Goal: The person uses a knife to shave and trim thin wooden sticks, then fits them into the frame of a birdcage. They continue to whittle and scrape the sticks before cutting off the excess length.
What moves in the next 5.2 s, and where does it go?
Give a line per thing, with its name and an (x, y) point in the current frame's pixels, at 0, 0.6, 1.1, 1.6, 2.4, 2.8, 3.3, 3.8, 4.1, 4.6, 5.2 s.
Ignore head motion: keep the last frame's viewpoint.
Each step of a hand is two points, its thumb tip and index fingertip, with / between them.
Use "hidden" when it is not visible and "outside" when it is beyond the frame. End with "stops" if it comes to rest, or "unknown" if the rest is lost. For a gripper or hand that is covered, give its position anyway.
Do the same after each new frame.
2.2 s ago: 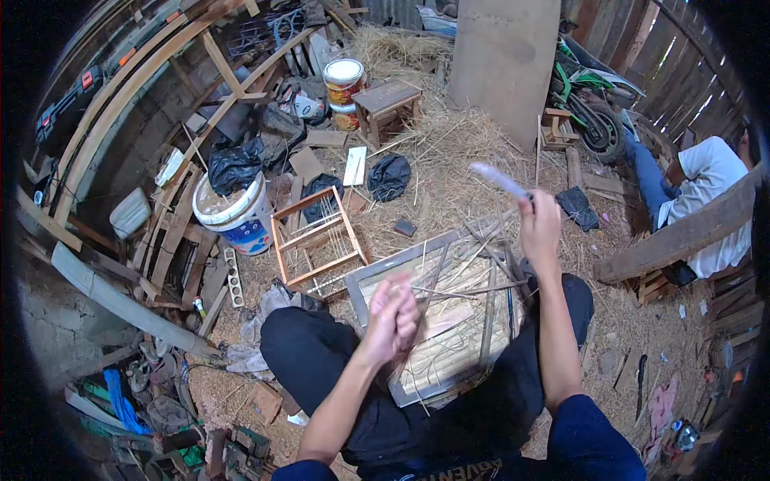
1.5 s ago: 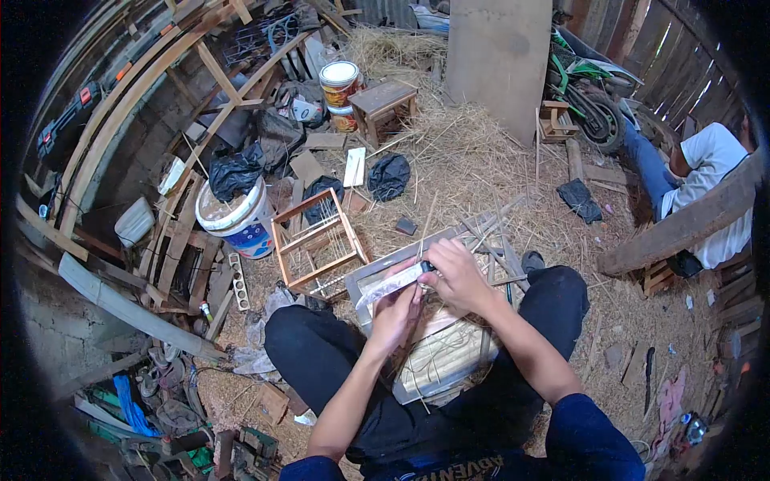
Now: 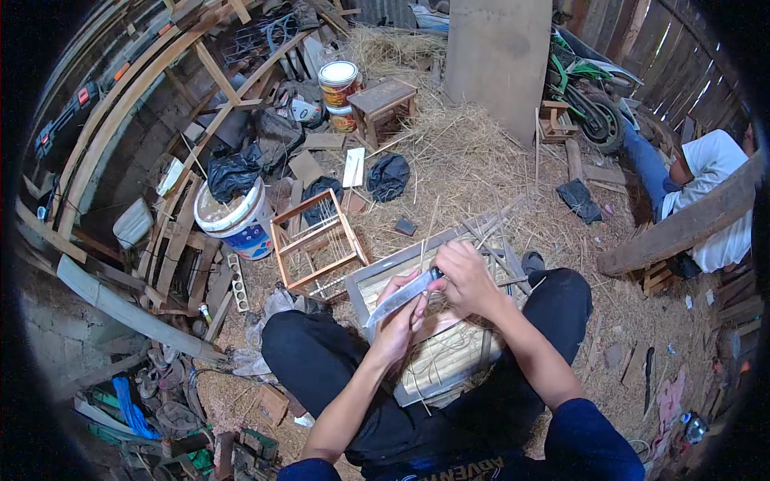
knife with black handle: (413, 290) (485, 205) (402, 284) (415, 296) (407, 273) (407, 276) (407, 291) (489, 186) (457, 226) (408, 292) (418, 269)
thin wooden stick: (422, 255) (413, 265) (418, 238) (432, 256) (417, 259) (418, 256) (421, 252) (441, 297) (404, 248) (422, 252) (390, 253)
left hand: (420, 292)/(420, 278) (405, 283)/(407, 265) (411, 288)/(411, 265) (419, 292)/(423, 270) (405, 287)/(413, 281) (408, 287)/(414, 281) (416, 296)/(412, 276) (438, 315)/(441, 297) (403, 287)/(407, 270) (415, 297)/(416, 277) (391, 281)/(388, 261)
right hand: (426, 288)/(438, 268) (494, 214)/(505, 216) (419, 283)/(432, 268) (434, 288)/(445, 269) (421, 276)/(438, 260) (422, 278)/(435, 263) (423, 288)/(436, 271) (491, 206)/(500, 212) (468, 234)/(482, 232) (422, 292)/(434, 277) (430, 272)/(444, 259)

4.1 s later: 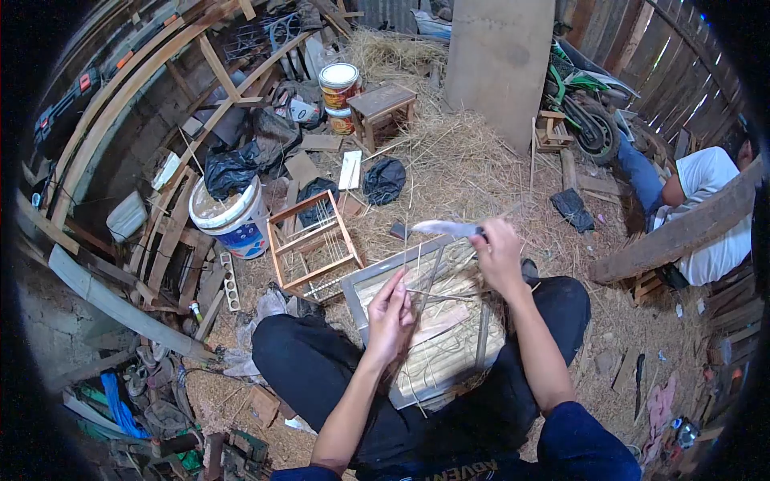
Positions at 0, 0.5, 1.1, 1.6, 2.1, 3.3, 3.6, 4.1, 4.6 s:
knife with black handle: (458, 230) (409, 294) (419, 271) (410, 297) (491, 202) (409, 286) (516, 179) (400, 277) (399, 287)
thin wooden stick: (405, 250) (422, 254) (391, 255) (420, 259) (433, 267) (417, 259) (413, 273) (389, 251) (413, 271)
left hand: (403, 289)/(407, 272) (415, 299)/(415, 279) (391, 283)/(388, 263) (415, 297)/(416, 277) (420, 289)/(428, 274) (415, 289)/(416, 281) (417, 303)/(417, 290) (391, 284)/(391, 267) (405, 292)/(401, 276)
right hand: (470, 238)/(482, 236) (423, 294)/(434, 279) (431, 274)/(444, 262) (424, 294)/(435, 278) (496, 215)/(498, 225) (424, 287)/(436, 272) (517, 188)/(517, 203) (415, 280)/(426, 267) (414, 288)/(425, 273)

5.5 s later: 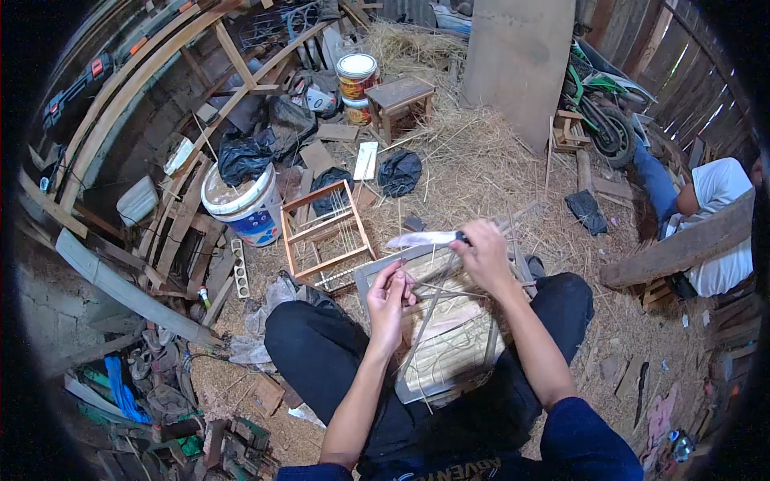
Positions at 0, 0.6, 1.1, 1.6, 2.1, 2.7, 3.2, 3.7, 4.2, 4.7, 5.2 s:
knife with black handle: (436, 238) (414, 286) (512, 192) (478, 222) (460, 213) (430, 208) (437, 226) (448, 194) (433, 206) (449, 199) (476, 174)
thin wooden stick: (401, 240) (433, 259) (470, 276) (429, 263) (440, 230) (417, 210) (448, 182) (437, 173) (440, 186) (455, 172) (416, 186)
left hand: (401, 272)/(402, 258) (422, 288)/(419, 266) (451, 311)/(457, 295) (426, 267)/(421, 260) (420, 199)/(432, 196) (414, 203)/(421, 202) (443, 214)/(446, 225) (435, 204)/(444, 219) (440, 202)/(444, 202) (444, 206)/(445, 208) (412, 204)/(421, 209)
right hand: (448, 245)/(463, 238) (432, 285)/(442, 270) (509, 193)/(510, 203) (468, 240)/(470, 242) (446, 235)/(447, 247) (439, 212)/(446, 207) (444, 185)/(459, 200) (461, 164)/(471, 180) (442, 192)/(450, 199) (461, 169)/(472, 187) (486, 175)/(488, 178)

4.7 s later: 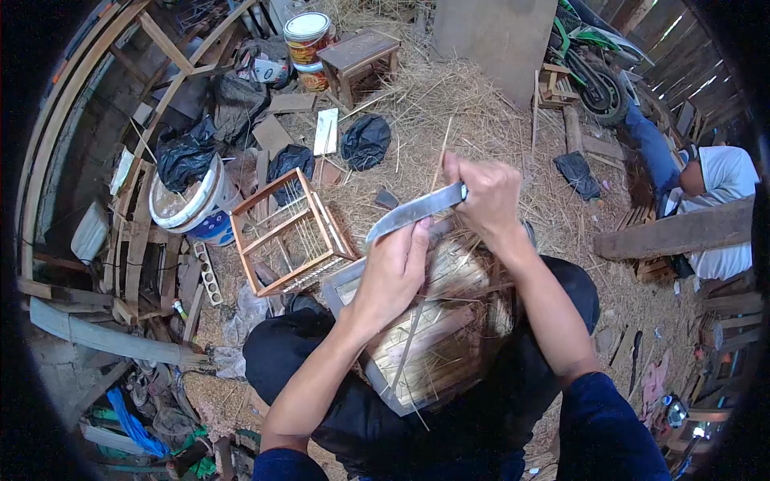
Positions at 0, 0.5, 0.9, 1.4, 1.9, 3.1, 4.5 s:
knife with black handle: (431, 203) (465, 160) (399, 203) (403, 223) (489, 130) (405, 234) (396, 240)
thin wooden stick: (439, 168) (383, 190) (394, 186) (430, 187) (443, 228) (412, 193) (414, 202)
left hand: (426, 224)/(427, 220) (380, 220)/(393, 221) (392, 206)/(404, 209) (418, 225)/(422, 223) (431, 257)/(438, 260) (404, 242)/(405, 210) (404, 245)/(408, 234)
right hand: (446, 160)/(462, 185) (480, 163)/(482, 164) (416, 185)/(428, 195) (418, 201)/(434, 207) (501, 137)/(495, 138) (414, 195)/(435, 208) (404, 212)/(421, 221)

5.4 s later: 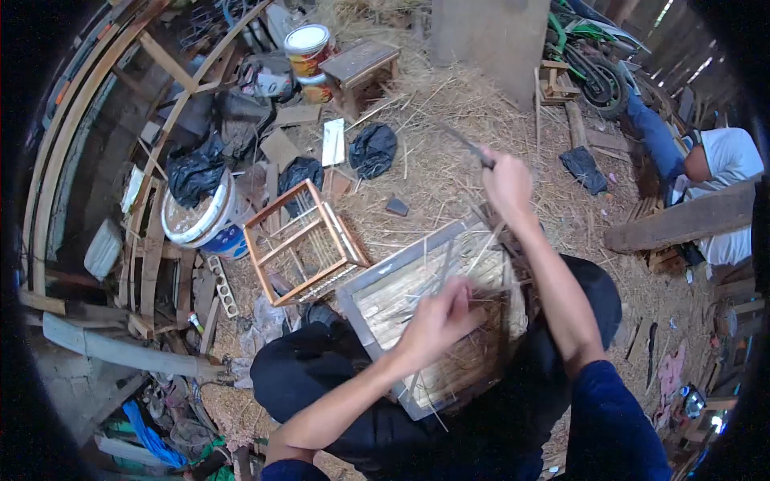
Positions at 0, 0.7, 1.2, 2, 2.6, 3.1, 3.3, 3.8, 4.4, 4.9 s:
knife with black handle: (473, 149) (393, 225) (491, 145) (393, 235) (399, 242) (415, 242) (408, 228) (381, 264) (383, 263) (398, 267)
thin wooden stick: (478, 260) (402, 199) (459, 261) (407, 207) (418, 217) (409, 224) (400, 217) (383, 250) (397, 235) (411, 227)
left hand: (461, 287)/(463, 290) (397, 226)/(402, 246) (452, 283)/(459, 285) (405, 234)/(405, 227) (415, 240)/(413, 231) (408, 256)/(402, 253) (404, 258)/(406, 254) (376, 267)/(380, 261) (386, 264)/(393, 254) (402, 255)/(415, 269)
right hand: (486, 161)/(483, 159) (417, 235)/(428, 222) (500, 163)/(496, 160) (417, 243)/(422, 222) (427, 246)/(427, 219) (439, 244)/(441, 218) (438, 227)/(439, 205) (409, 262)/(411, 242) (406, 264)/(409, 241) (419, 265)/(425, 239)

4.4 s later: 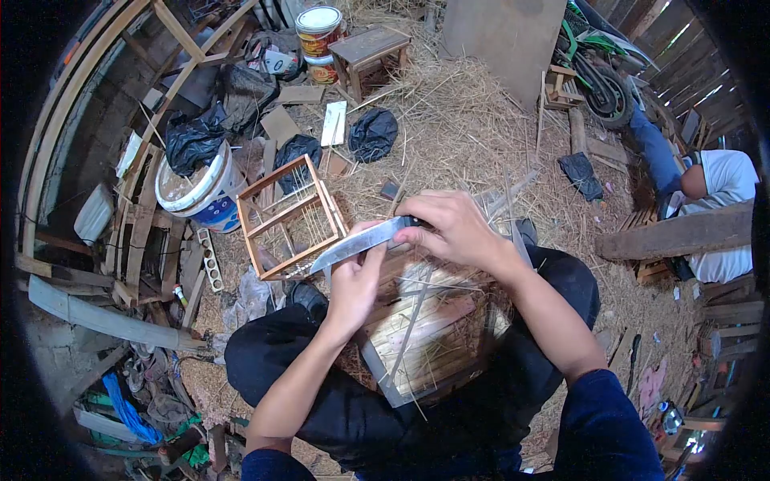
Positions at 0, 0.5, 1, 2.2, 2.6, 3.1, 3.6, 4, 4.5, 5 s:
knife with black handle: (377, 236) (392, 241) (422, 233) (416, 167) (439, 150) (438, 151) (468, 130) (459, 152) (440, 155) (440, 151)
thin wooden stick: (393, 210) (409, 200) (437, 218) (398, 202) (400, 192) (411, 192) (419, 190) (408, 196) (409, 198) (407, 206)
left hand: (379, 238)/(387, 229) (398, 226)/(410, 243) (423, 237)/(420, 252) (391, 220)/(384, 230) (392, 207)/(382, 215) (406, 204)/(403, 207) (407, 207)/(402, 209) (403, 209)/(395, 211) (404, 209)/(397, 215) (397, 220)/(389, 225)
right hand: (401, 238)/(404, 217) (413, 240)/(422, 215) (439, 235)/(459, 205) (435, 176)/(443, 210) (460, 157)/(462, 206) (466, 162)/(468, 207) (485, 149)/(478, 197) (483, 166)/(474, 205) (452, 176)/(458, 213) (469, 162)/(470, 205)

